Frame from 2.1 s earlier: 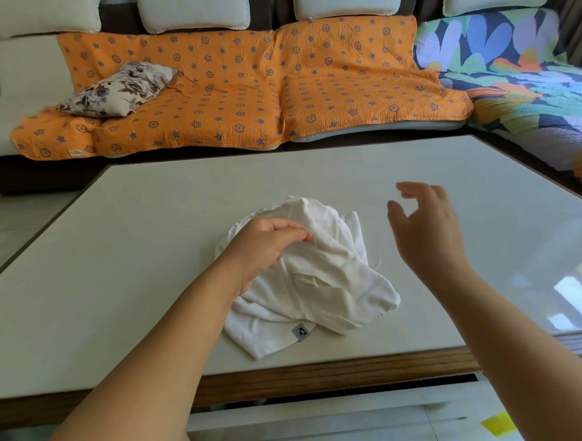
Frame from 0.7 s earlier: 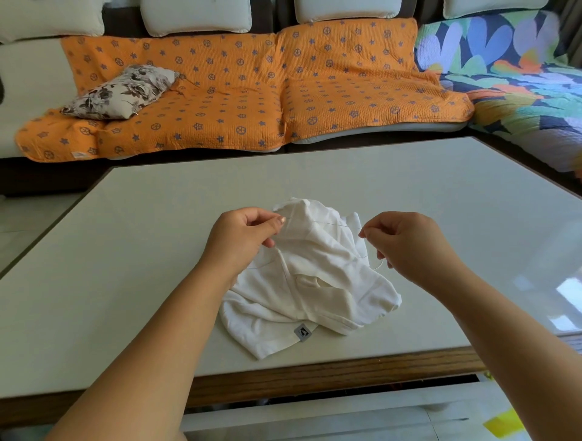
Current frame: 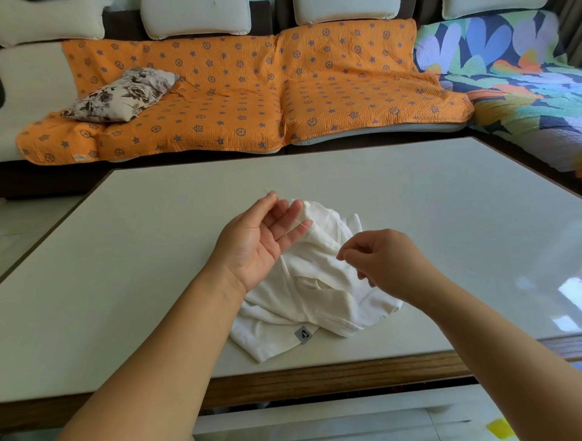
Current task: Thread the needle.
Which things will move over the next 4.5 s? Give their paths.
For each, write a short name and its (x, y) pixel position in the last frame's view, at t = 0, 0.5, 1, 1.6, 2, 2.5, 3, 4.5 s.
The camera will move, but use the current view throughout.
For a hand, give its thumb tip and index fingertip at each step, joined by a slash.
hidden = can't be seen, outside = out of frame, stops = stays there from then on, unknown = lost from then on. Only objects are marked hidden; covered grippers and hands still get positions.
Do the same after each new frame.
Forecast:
sewing needle: (337, 256) (329, 213) hidden hidden hidden hidden hidden hidden
white thread: (314, 235) (322, 224) (334, 223) (305, 224) (313, 222) (314, 223) hidden hidden
left hand: (279, 195)/(282, 203) (322, 223)/(327, 226) (318, 234)/(326, 240) (276, 231)/(282, 237) (253, 233)/(257, 240) (248, 238)/(250, 244) (230, 235)/(234, 248) (318, 286)/(326, 265)
right hand: (346, 254)/(339, 263) (324, 222)/(319, 222) (371, 193)/(370, 195) (414, 190)/(409, 194) (420, 195)/(415, 198) (428, 193)/(422, 197) (434, 192)/(429, 191) (378, 215)/(371, 219)

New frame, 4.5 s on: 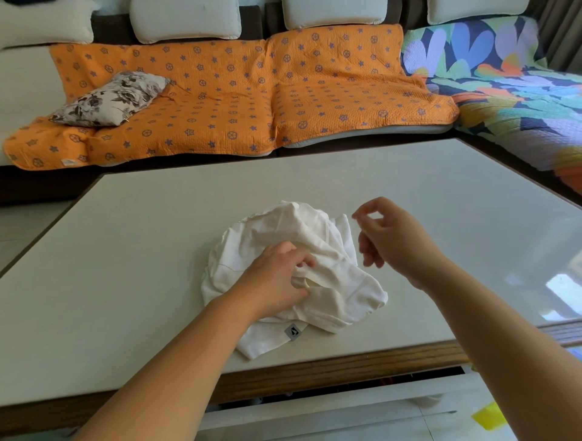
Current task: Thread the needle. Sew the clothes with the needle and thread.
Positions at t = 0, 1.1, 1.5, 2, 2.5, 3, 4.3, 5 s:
white garment: (314, 275) (314, 275) (313, 280) (294, 275) (290, 277) (292, 270) (291, 270) (313, 278)
sewing needle: hidden hidden hidden hidden hidden (351, 223) (337, 227) (350, 228)
white thread: hidden (353, 357) (354, 359) (356, 352) (358, 354) (362, 346) (362, 337) (361, 332)
left hand: (307, 284)/(315, 264) (305, 270)/(304, 260) (308, 285)/(312, 271) (282, 278)/(286, 266) (277, 261)/(278, 262) (282, 243)/(276, 236) (287, 235)/(286, 239) (325, 252)/(329, 252)
right hand: (362, 215)/(356, 219) (363, 229)/(357, 233) (344, 265)/(343, 268) (341, 279)/(336, 287) (344, 270)/(348, 280) (347, 242)/(345, 248) (337, 241)/(336, 250) (352, 242)/(342, 249)

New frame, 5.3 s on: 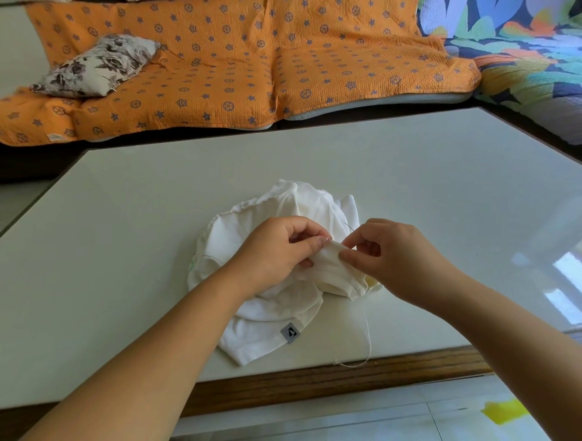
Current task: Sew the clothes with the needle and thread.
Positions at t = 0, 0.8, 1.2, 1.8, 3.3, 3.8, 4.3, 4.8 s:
white garment: (309, 275) (306, 278) (305, 279) (304, 280) (301, 291) (308, 282) (304, 283) (301, 271)
sewing needle: (355, 220) (345, 234) (339, 242) (332, 249) (337, 245) (368, 192) (412, 161) (389, 184)
white thread: (369, 338) (369, 338) (369, 341) (370, 341) (370, 337) (370, 336) (355, 227) (363, 229)
left hand: (325, 241)/(331, 242) (324, 241)/(329, 243) (323, 243)/(328, 243) (321, 243)/(328, 245) (336, 250)/(343, 247) (334, 250)/(341, 247) (329, 252)/(337, 250) (323, 251)/(327, 251)
right hand: (341, 252)/(342, 254) (368, 245)/(348, 239) (349, 259)/(339, 262) (349, 259)/(330, 258) (336, 237)/(334, 244) (368, 190)/(362, 202) (414, 164)/(406, 168) (410, 192)/(407, 195)

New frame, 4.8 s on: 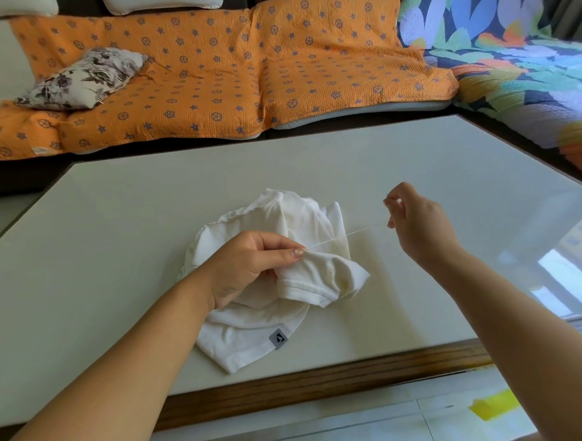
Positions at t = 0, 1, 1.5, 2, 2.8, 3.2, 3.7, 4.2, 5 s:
white garment: (286, 277) (287, 286) (281, 286) (282, 287) (281, 289) (282, 288) (281, 288) (282, 288) (278, 293)
sewing needle: (368, 191) (320, 239) (313, 255) (316, 258) (313, 258) (314, 255) stops
right hand: (389, 199)/(388, 200) (326, 235)/(321, 245) (329, 255)/(316, 264) (333, 258)/(319, 271) (328, 261)/(315, 271) (330, 258)/(318, 267) (331, 259)/(319, 269) (331, 260)/(317, 268) (320, 255)/(308, 254)

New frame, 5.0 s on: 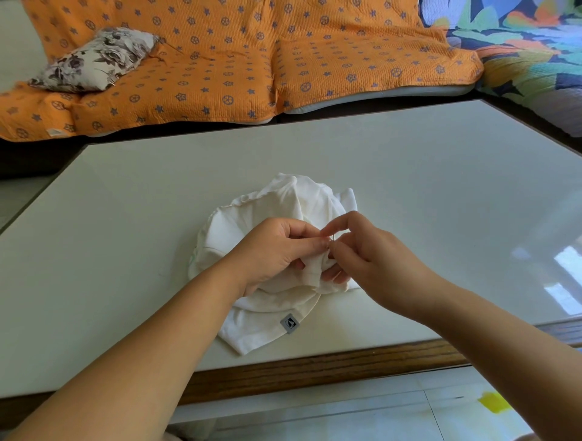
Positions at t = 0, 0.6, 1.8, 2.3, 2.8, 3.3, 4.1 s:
sewing needle: (331, 239) (394, 176) hidden (315, 245) (311, 247) (311, 248) (317, 239)
left hand: (331, 242)/(333, 248) (326, 241)/(329, 242) (313, 246)/(316, 246) (309, 242)/(316, 245) (305, 239)/(308, 240) (306, 239)/(309, 241) (315, 240)/(319, 240)
right hand: (335, 241)/(323, 239) (381, 181)/(380, 182) (392, 184)/(388, 192) (320, 249)/(311, 260) (326, 252)/(309, 259) (327, 252)/(310, 259) (319, 241)/(322, 255)

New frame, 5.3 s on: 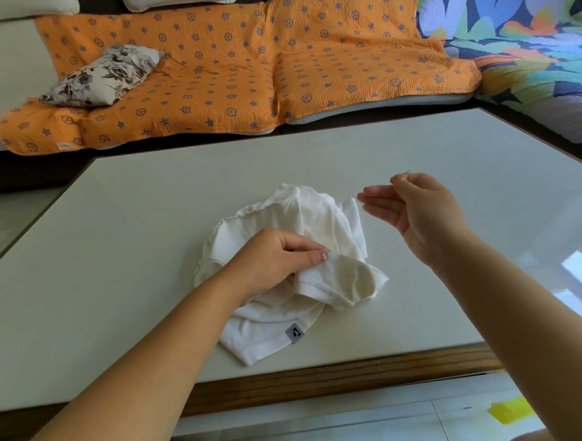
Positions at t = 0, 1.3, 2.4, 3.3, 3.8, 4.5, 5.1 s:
white garment: (300, 280) (298, 282) (310, 268) (298, 286) stops
sewing needle: (406, 174) hidden hidden (335, 244) (331, 258) (329, 266) (327, 265)
white thread: (347, 227) (385, 236) (386, 238) hidden hidden hidden hidden
left hand: (325, 254)/(331, 251) (323, 263)/(327, 260) (298, 298)/(297, 302) (329, 265)/(330, 267) (316, 262)/(322, 261) stops
right hand: (401, 179)/(392, 179) (452, 194)/(439, 194) (460, 202)/(459, 193) (344, 242)/(339, 243) (344, 257)/(333, 261) (344, 271)/(334, 277) (344, 272)/(333, 276)

